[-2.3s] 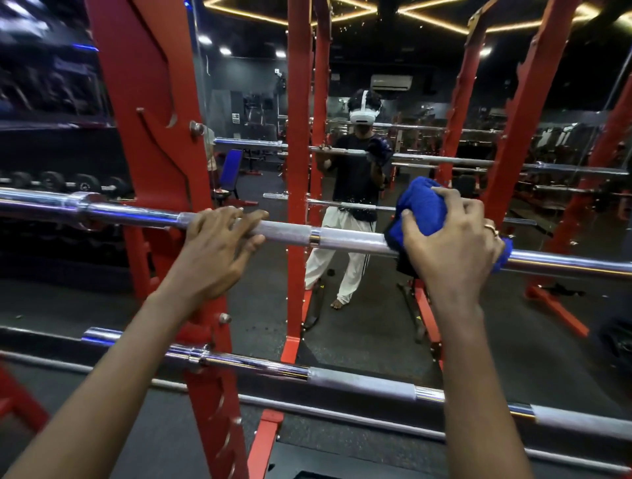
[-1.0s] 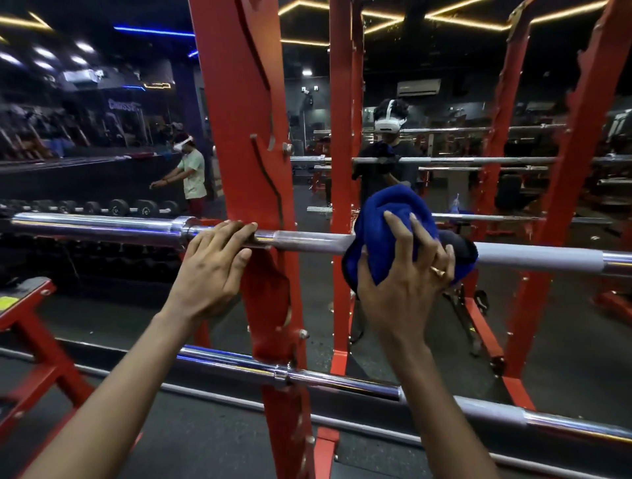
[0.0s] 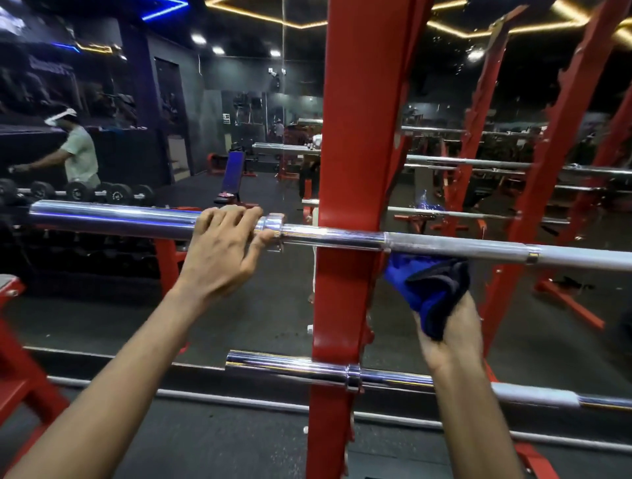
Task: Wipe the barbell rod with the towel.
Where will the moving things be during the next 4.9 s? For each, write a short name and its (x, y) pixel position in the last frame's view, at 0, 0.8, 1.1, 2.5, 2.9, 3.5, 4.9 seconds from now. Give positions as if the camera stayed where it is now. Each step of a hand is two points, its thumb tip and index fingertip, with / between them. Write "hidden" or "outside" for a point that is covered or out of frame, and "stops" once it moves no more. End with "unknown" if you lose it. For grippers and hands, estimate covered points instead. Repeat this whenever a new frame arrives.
blue towel: (431, 284) (342, 240) (321, 229) (204, 217) (193, 215) (167, 216) (199, 225)
left hand: (265, 230)/(259, 214) (212, 207)/(204, 221) (211, 210)/(208, 220) (105, 199)/(112, 206) (104, 205)/(112, 207) (84, 209)/(101, 202) (67, 204)/(86, 204)
right hand: (443, 263)/(443, 265) (296, 248)/(305, 220) (290, 215)/(318, 191) (173, 214)/(185, 181) (164, 213)/(183, 181) (151, 218)/(172, 191) (183, 217)/(209, 197)

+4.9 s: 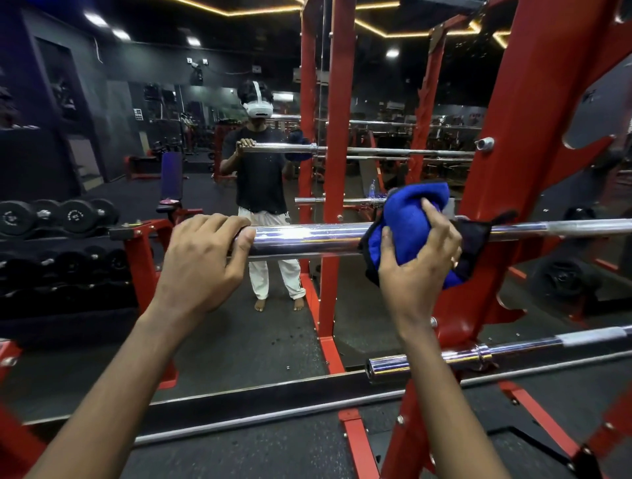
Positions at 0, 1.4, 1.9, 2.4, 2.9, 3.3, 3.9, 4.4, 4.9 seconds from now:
blue towel: (420, 235) (370, 217) (295, 225) (221, 234) (366, 248) (392, 213) (412, 211) (272, 237) (355, 217)
left hand: (246, 230)/(245, 228) (203, 232)/(218, 216) (202, 242)/(210, 213) (147, 249)/(169, 222) (231, 250)/(236, 224) (235, 209)/(241, 241) (206, 231)/(228, 231) (224, 228)/(222, 246) (209, 223)/(218, 238)
right hand: (390, 230)/(428, 206) (351, 213)/(356, 182) (272, 215)/(287, 186) (204, 250)/(219, 205) (350, 235)/(398, 242) (376, 209)/(413, 191) (395, 204)/(425, 188) (258, 248)/(282, 207) (331, 216)/(367, 193)

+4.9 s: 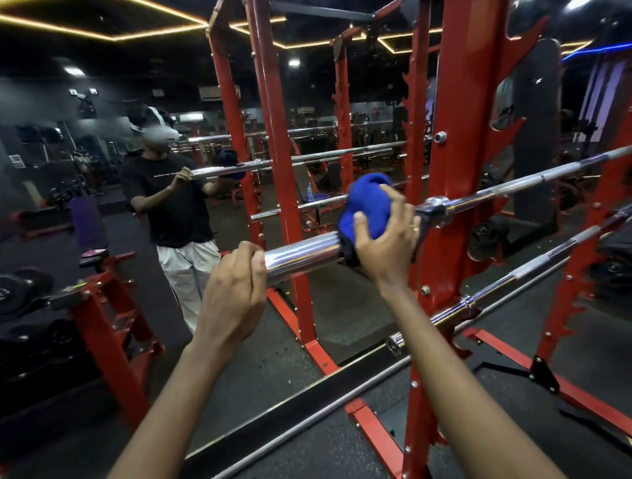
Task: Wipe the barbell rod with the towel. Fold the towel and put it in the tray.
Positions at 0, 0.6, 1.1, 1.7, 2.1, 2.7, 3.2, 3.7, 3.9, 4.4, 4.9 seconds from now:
blue towel: (371, 215) (410, 204) (294, 253) (413, 205) (408, 220) (421, 294) (408, 320) (401, 309) (411, 256) (446, 294) outside
left hand: (256, 250)/(260, 263) (257, 248)/(269, 248) (239, 239)/(264, 231) (269, 262)/(267, 258) (277, 255)/(275, 257) (263, 260)/(268, 240) (265, 257)/(272, 248) (265, 256)/(272, 248) (266, 257)/(273, 248) (296, 265)/(295, 240) (574, 391)/(578, 342)
right hand: (353, 219)/(375, 194) (393, 208)/(420, 191) (279, 270)/(294, 224) (401, 207)/(429, 190) (399, 221)/(424, 195) (413, 301)/(431, 273) (399, 330)/(409, 309) (390, 300)/(397, 287) (403, 253)/(423, 235) (446, 298)/(479, 265) outside

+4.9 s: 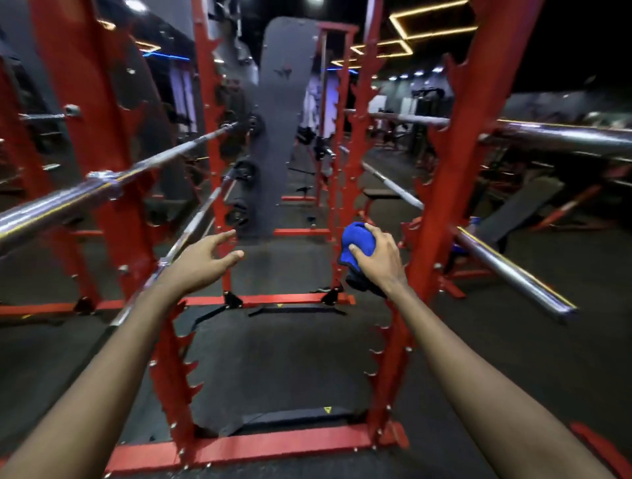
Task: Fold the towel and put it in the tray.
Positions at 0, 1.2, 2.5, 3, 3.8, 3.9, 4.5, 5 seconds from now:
blue towel: (357, 252) outside outside outside (539, 197) (530, 197) (491, 190) (471, 185)
left hand: (241, 254)/(233, 233) (543, 291)/(548, 271) (575, 241)/(554, 225) (545, 224)/(527, 211) (481, 195)/(471, 187) (475, 194)/(465, 187) (450, 181)/(441, 179) (435, 175)/(429, 177)
right hand: (352, 250)/(366, 229) outside outside outside (536, 196)/(538, 191) (527, 195)/(529, 190) (490, 187)/(493, 185) (469, 184)/(473, 181)

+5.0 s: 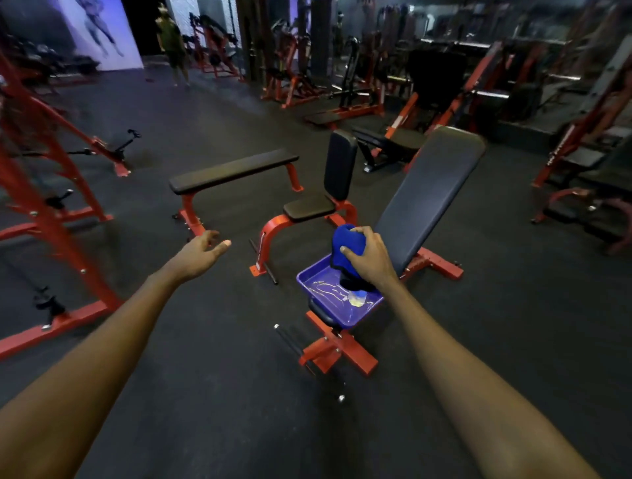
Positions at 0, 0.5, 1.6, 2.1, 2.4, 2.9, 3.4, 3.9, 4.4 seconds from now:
blue towel: (349, 252) (339, 209) (303, 192) (321, 203) (324, 217) (317, 231) (330, 217) (328, 216) (329, 200)
left hand: (231, 243)/(220, 238) (290, 202)/(287, 202) (325, 159)/(329, 170) (322, 174)/(331, 188) (320, 208)/(329, 213) (314, 193)/(317, 204) (309, 193)/(315, 190) (313, 186)/(318, 183) (318, 174)/(318, 174)
right hand: (342, 252)/(352, 236) (333, 205)/(345, 196) (323, 171)/(322, 185) (334, 186)/(330, 193) (340, 194)/(340, 202) (353, 232)/(349, 240) (371, 225)/(375, 219) (369, 216)/(375, 214) (364, 206)/(364, 211)

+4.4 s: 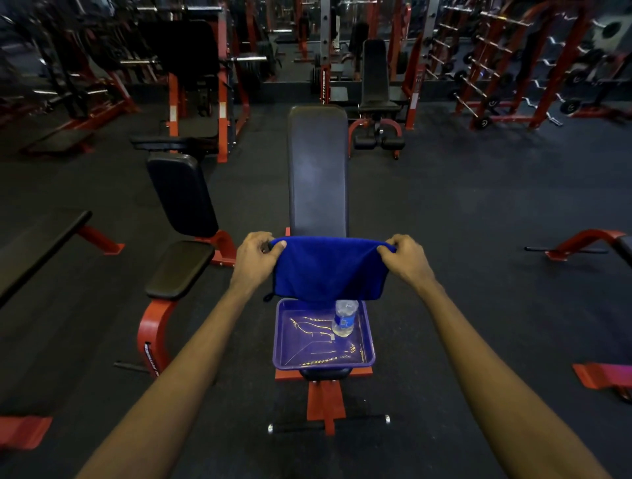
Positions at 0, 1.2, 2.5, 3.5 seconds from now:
blue towel: (328, 268) (323, 286) (302, 312) (305, 325)
left hand: (283, 244)/(276, 242) (314, 268)/(308, 245) (286, 308)/(292, 300) (302, 328)/(294, 319)
right hand: (383, 249)/(387, 254) (313, 258)/(325, 252) (316, 310)/(310, 303) (313, 332)/(313, 324)

